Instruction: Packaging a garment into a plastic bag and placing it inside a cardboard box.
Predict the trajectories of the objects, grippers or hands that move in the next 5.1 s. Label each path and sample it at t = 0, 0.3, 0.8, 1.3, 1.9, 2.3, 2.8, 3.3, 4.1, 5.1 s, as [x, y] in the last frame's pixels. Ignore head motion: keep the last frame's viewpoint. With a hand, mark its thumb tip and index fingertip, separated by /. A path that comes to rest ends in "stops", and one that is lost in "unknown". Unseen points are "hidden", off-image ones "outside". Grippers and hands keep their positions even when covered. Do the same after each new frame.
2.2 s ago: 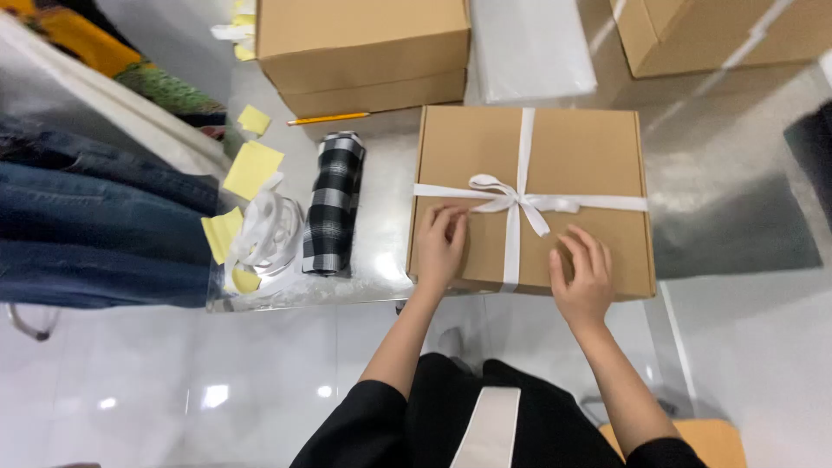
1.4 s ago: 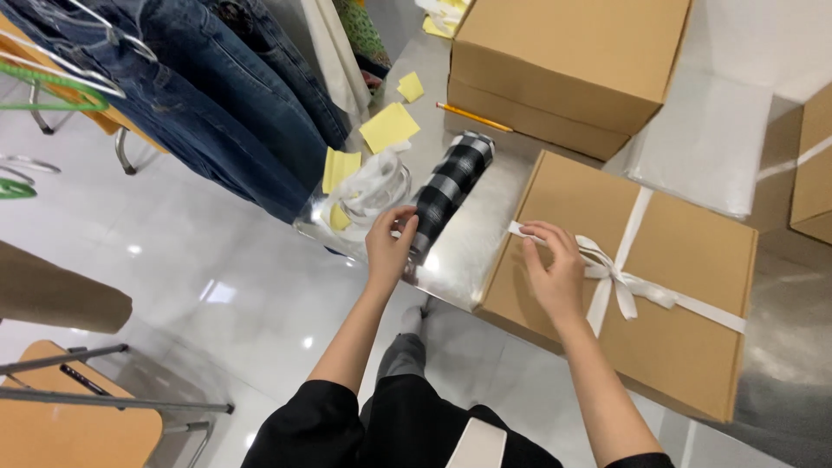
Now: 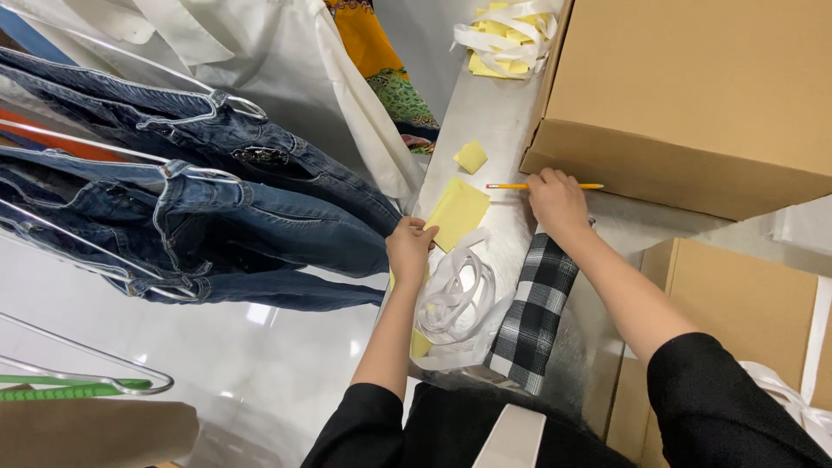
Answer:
yellow pencil: [546, 186] [512, 193] [505, 216] [545, 220] outside outside outside outside outside outside
yellow sticky note: [456, 213] [460, 213] [463, 219] [501, 217] outside outside outside outside outside outside
left hand: [436, 230]/[424, 227] [436, 226]/[425, 222] [440, 230]/[426, 219] [475, 222]/[463, 203] outside outside outside outside outside outside
right hand: [534, 191]/[533, 186] [506, 196]/[503, 190] [479, 214]/[484, 209] [518, 216]/[516, 205] outside outside outside outside outside outside

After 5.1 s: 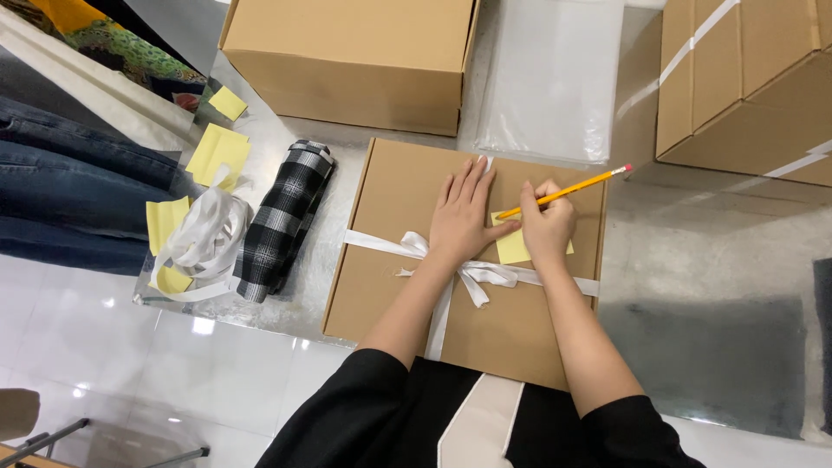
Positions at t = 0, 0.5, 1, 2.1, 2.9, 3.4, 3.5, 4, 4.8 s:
yellow pencil: [563, 192] [570, 191] [574, 193] [583, 184] [592, 182] [598, 183] [599, 184] [602, 186] [611, 185]
right hand: [529, 184]/[531, 205] [535, 182]/[535, 205] [539, 180]/[535, 204] [545, 175]/[545, 197] [555, 176]/[551, 199] [560, 176]/[556, 198] [561, 176]/[556, 198] [567, 178]/[560, 199] [574, 178]/[570, 198]

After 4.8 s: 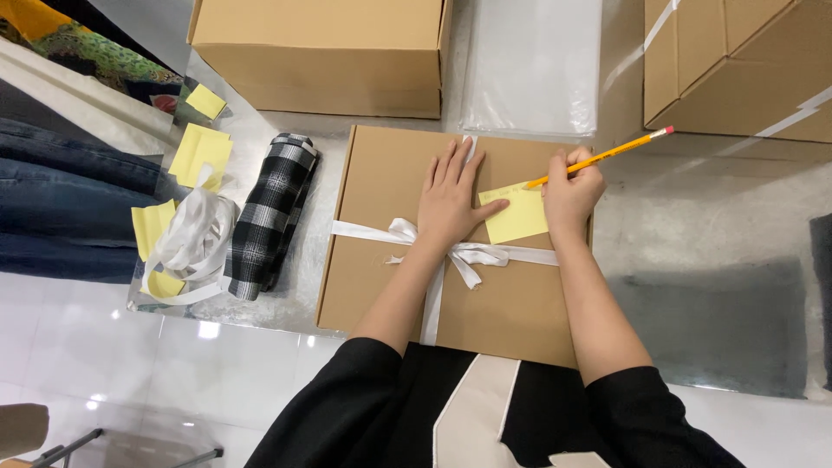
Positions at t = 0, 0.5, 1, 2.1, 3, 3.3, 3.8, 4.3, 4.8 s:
yellow pencil: [598, 157] [604, 160] [556, 166] [559, 165] [566, 161] [567, 160] [572, 160] [568, 195] [574, 182]
yellow sticky note: [516, 213] [517, 212] [508, 213] [505, 213] [508, 212] [508, 212] [510, 211] [519, 210] [524, 182]
left hand: [507, 204]/[482, 153] [507, 205]/[481, 155] [501, 216]/[482, 158] [500, 214]/[484, 159] [500, 214]/[487, 161] [501, 214]/[487, 162] [500, 212]/[487, 161] [500, 214]/[487, 161] [467, 200]/[471, 167]
right hand: [561, 154]/[557, 174] [568, 159]/[564, 176] [519, 157]/[518, 181] [522, 160]/[519, 185] [526, 156]/[526, 179] [530, 158]/[528, 180] [534, 158]/[533, 180] [536, 194]/[546, 172] [554, 161]/[557, 161]

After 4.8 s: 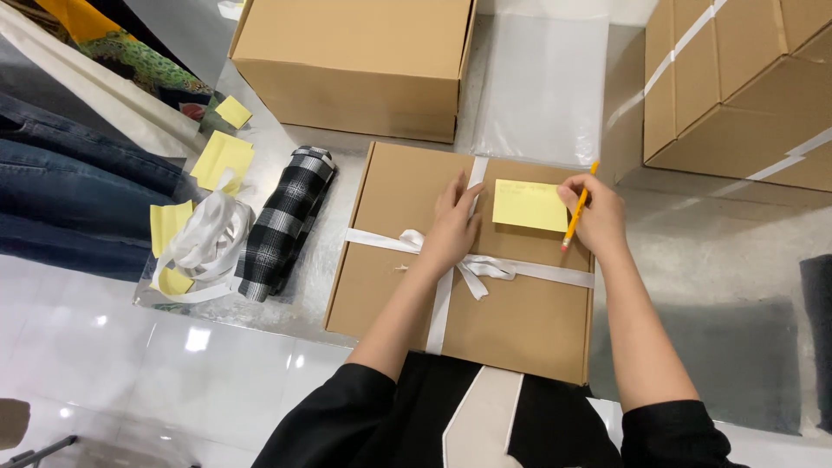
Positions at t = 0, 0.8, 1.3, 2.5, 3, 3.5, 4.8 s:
yellow pencil: [578, 208] [541, 204] [531, 196] [548, 183] [527, 189] [545, 182] [511, 169]
yellow sticky note: [530, 205] [504, 210] [500, 209] [500, 208] [500, 209] stops
left hand: [477, 219]/[482, 187] [467, 210]/[455, 180] [475, 222]/[476, 193] [472, 218]/[469, 187] stops
right hand: [560, 187]/[562, 188] [524, 186]/[529, 188] [511, 184]/[524, 185] [524, 179]/[549, 170] [486, 202]/[527, 173] [523, 182]/[547, 170] [476, 189]/[510, 163]

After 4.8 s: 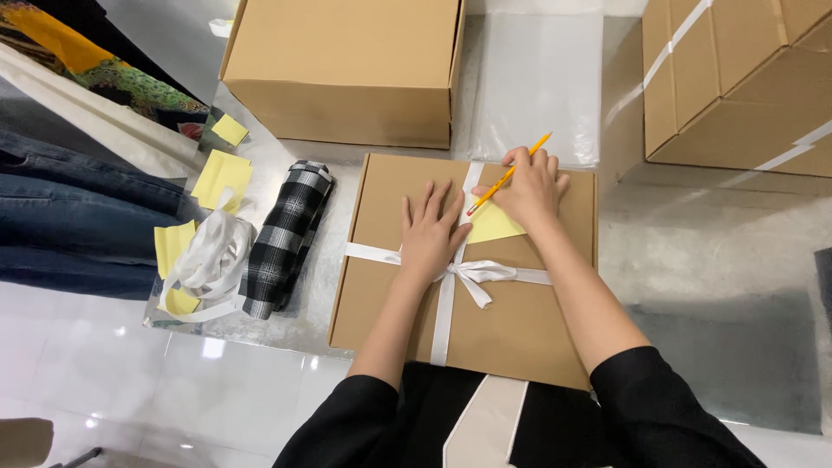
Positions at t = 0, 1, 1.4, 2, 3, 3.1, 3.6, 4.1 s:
yellow pencil: [510, 173] [543, 184] [545, 182] [550, 197] [327, 159] [318, 154] [314, 144] [302, 141]
left hand: [469, 226]/[464, 195] [474, 229]/[466, 190] [470, 229]/[458, 195] [468, 231]/[462, 199] [304, 151]/[319, 158] [294, 147]/[307, 154] [296, 142]/[303, 148] [303, 205]/[315, 199]
right hand: [475, 195]/[508, 167] [512, 198]/[542, 176] [523, 180]/[547, 172] [523, 202]/[549, 187] [315, 175]/[318, 151] [328, 176]/[330, 137] [348, 174]/[350, 150] [355, 199]/[357, 181]

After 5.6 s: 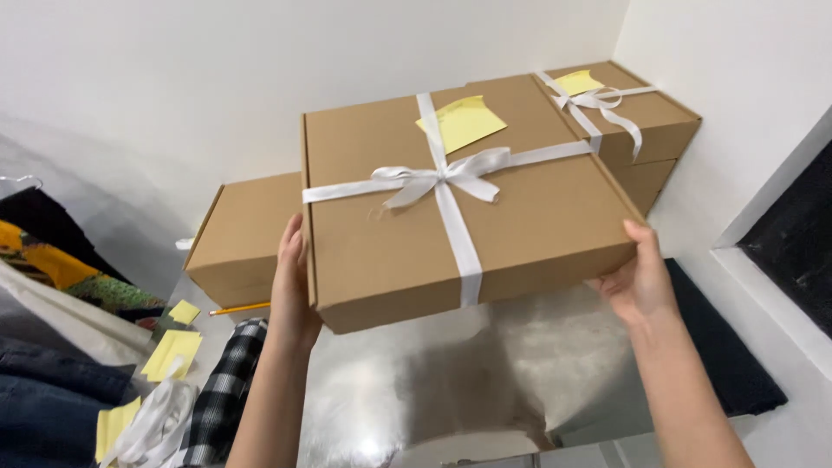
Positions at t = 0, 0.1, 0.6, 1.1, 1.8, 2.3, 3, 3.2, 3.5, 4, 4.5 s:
cardboard box with white ribbon bow: [462, 202] [496, 163] [586, 87] [596, 67] hidden hidden hidden hidden hidden hidden hidden
clear plastic bag: [415, 236] [415, 236] [415, 236] [415, 236] [415, 236] [415, 236] [415, 236] [415, 236] [415, 233] [425, 240] [457, 302]
left hand: [298, 237]/[299, 215] [335, 193]/[341, 173] [496, 116]/[475, 106] [538, 126]/[505, 88] [460, 342]/[446, 322] [431, 415]/[421, 386] [391, 337]/[382, 306] [392, 322]/[388, 293] [394, 314]/[392, 287] [395, 314]/[391, 291] [418, 329]/[406, 312]
right hand: [628, 225]/[608, 216] [671, 186]/[647, 181] [724, 90]/[707, 120] [640, 126]/[671, 101] [518, 357]/[527, 337] [446, 397]/[447, 371] [450, 311]/[472, 291] [451, 280]/[475, 265] [455, 265]/[463, 260] [477, 258]/[478, 260] [523, 335]/[525, 344]

